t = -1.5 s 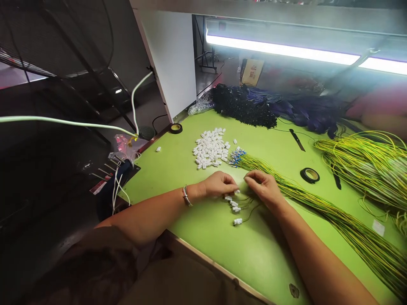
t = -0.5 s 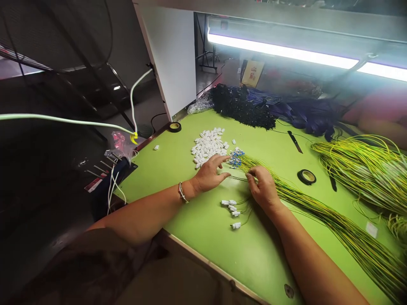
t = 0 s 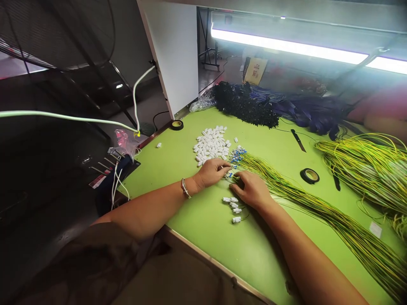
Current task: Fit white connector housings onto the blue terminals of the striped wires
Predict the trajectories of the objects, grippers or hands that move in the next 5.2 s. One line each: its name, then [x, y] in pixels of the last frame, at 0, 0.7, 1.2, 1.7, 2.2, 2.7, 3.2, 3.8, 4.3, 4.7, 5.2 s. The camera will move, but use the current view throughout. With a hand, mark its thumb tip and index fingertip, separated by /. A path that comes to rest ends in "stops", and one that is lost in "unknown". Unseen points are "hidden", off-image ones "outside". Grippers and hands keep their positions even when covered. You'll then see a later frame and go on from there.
small bunch of striped wires with blue terminals: [237, 176] [235, 174] [243, 174] [248, 175] [246, 179] [246, 179] [246, 178] [249, 175] [249, 176] [245, 178] [251, 172]
white connector housing: hidden [219, 159] [222, 160] [229, 170] [234, 176] [235, 179] [236, 178] [232, 173] [231, 174] [235, 179] [235, 198]
left hand: [227, 168]/[232, 168] [215, 163]/[220, 164] [219, 163]/[223, 164] [234, 167]/[231, 171] [237, 172]/[232, 177] [239, 174]/[233, 179] [239, 172]/[233, 177] [236, 170]/[233, 176] [236, 169]/[231, 173] [239, 173]/[234, 179] [237, 197]/[237, 200]
right hand: [233, 182]/[234, 178] [235, 178]/[234, 177] [243, 177]/[242, 176] [242, 176]/[243, 181] [241, 182]/[240, 185] [239, 181]/[240, 186] [239, 181]/[242, 186] [242, 176]/[242, 182] [241, 177]/[242, 182] [236, 180]/[238, 186] [244, 174]/[245, 176]

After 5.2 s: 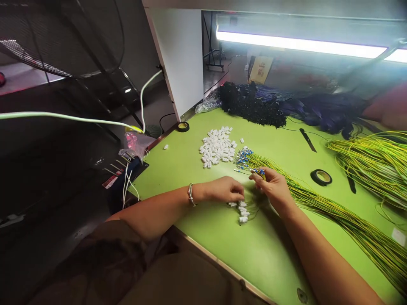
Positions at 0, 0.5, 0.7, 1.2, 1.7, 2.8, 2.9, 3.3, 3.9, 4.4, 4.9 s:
small bunch of striped wires with blue terminals: [258, 173] [260, 179] [257, 181] [259, 180] [258, 179] [257, 177] [256, 179] [255, 177] [267, 171] [258, 177] [258, 179]
white connector housing: [242, 199] [234, 197] [234, 197] [234, 197] [234, 197] [234, 197] [234, 197] [234, 197] hidden hidden hidden
white connector housing: hidden [221, 158] [225, 159] [237, 174] [240, 176] [241, 175] [241, 175] [242, 176] [244, 194] [230, 187] [230, 187]
white connector housing: hidden hidden hidden hidden hidden hidden hidden hidden hidden [216, 159] [233, 166]
left hand: [245, 199]/[244, 202] [218, 164]/[221, 165] [222, 164]/[226, 162] [240, 175]/[237, 171] [242, 178]/[239, 173] [243, 178]/[235, 175] [243, 178]/[235, 175] [245, 180]/[236, 178] [239, 197]/[241, 198] [216, 163]/[214, 164] [232, 170]/[233, 168]
right hand: [251, 175]/[252, 177] [248, 178]/[249, 182] [245, 179]/[245, 182] [250, 179]/[251, 188] [248, 178]/[252, 189] [248, 177]/[251, 187] [247, 177]/[250, 187] [247, 176]/[252, 189] [256, 172]/[256, 177] [251, 179]/[253, 185] [249, 179]/[252, 186]

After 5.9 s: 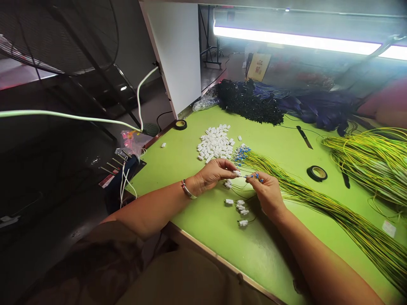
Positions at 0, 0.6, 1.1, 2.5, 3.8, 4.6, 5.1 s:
white connector housing: [237, 173] [238, 174] [239, 175] [240, 177] [227, 174] hidden hidden
white connector housing: hidden hidden hidden hidden [224, 154] [236, 171] [240, 175]
left hand: [239, 176]/[237, 171] [240, 177]/[236, 173] [240, 177]/[234, 174] [242, 181]/[235, 177] [224, 161]/[227, 160] [238, 170]/[234, 168] [242, 173]/[236, 172]
right hand: [247, 177]/[248, 183] [248, 175]/[250, 183] [246, 177]/[248, 184] [243, 179]/[247, 186] [248, 176]/[248, 172] [247, 173]/[248, 178] [245, 174]/[248, 184]

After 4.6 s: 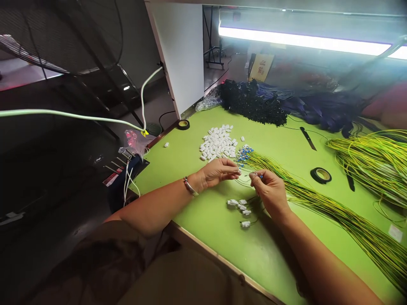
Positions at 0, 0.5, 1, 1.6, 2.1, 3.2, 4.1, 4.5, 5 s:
small bunch of striped wires with blue terminals: [259, 176] [256, 178] [258, 177] [255, 179] [253, 179] [252, 181] [253, 178] [256, 176] [266, 166]
white connector housing: [238, 172] [243, 176] [244, 177] [243, 177] [243, 176] [241, 181] [243, 178] [242, 175] [238, 184]
left hand: [241, 170]/[237, 169] [245, 174]/[238, 172] [245, 176]/[239, 175] [246, 175]/[238, 175] [246, 173]/[237, 173] [248, 179]/[238, 178] [246, 176]/[238, 176] [245, 174]/[237, 173] [235, 185]/[240, 187]
right hand: [250, 174]/[251, 178] [248, 175]/[251, 185] [251, 176]/[254, 182] [246, 178]/[252, 186] [244, 178]/[250, 185] [241, 181]/[248, 188] [244, 180]/[250, 186] [245, 178]/[251, 185] [260, 168]/[258, 177]

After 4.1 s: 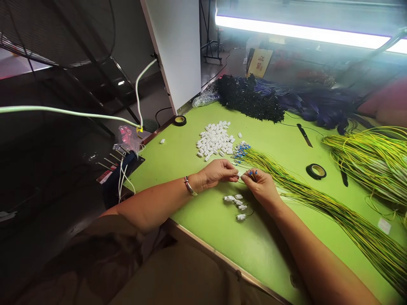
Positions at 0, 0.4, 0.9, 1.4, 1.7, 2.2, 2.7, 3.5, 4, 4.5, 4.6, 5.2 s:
small bunch of striped wires with blue terminals: [250, 175] [253, 172] [263, 162] [247, 172] [248, 171] [251, 172] [250, 173] [248, 171] [247, 169] [250, 172] stops
white connector housing: hidden hidden hidden [213, 152] [213, 154] [233, 169] [236, 170] [238, 176] [226, 192] stops
white connector housing: hidden hidden hidden hidden hidden hidden hidden hidden [222, 151] [228, 160] [230, 161] [236, 168]
left hand: [243, 172]/[234, 173] [242, 170]/[234, 169] [232, 181]/[237, 184] [214, 157]/[213, 156] [215, 159]/[218, 157] [237, 170]/[233, 166] [239, 173]/[236, 167] [238, 181]/[239, 176] [221, 157]/[227, 156] [227, 161]/[227, 164] [229, 162]/[231, 163] [240, 171]/[239, 168]
right hand: [241, 176]/[247, 182] [242, 174]/[247, 181] [256, 164]/[255, 173] [241, 175]/[244, 176] [241, 174]/[243, 177] [244, 174]/[246, 178] [244, 174]/[245, 178] [243, 173]/[246, 177] [246, 171]/[244, 169] [243, 174]/[245, 177] stops

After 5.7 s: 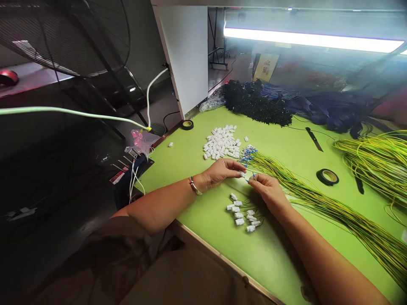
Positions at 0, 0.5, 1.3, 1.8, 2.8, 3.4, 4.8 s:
white connector housing: [244, 175] [243, 174] [245, 180] [233, 192] [233, 192] [233, 192] hidden
white connector housing: hidden hidden hidden [229, 156] [242, 173] [242, 174] [243, 188]
left hand: [246, 176]/[245, 170] [247, 175]/[243, 171] [246, 182]/[246, 178] [229, 163]/[233, 163] [246, 172]/[243, 171] [246, 175]/[244, 170] [243, 192]/[248, 190]
right hand: [248, 179]/[251, 187] [250, 179]/[254, 185] [247, 181]/[252, 186] [255, 174]/[254, 178] [250, 179]/[252, 184] [249, 180]/[251, 185] [255, 176]/[253, 177]

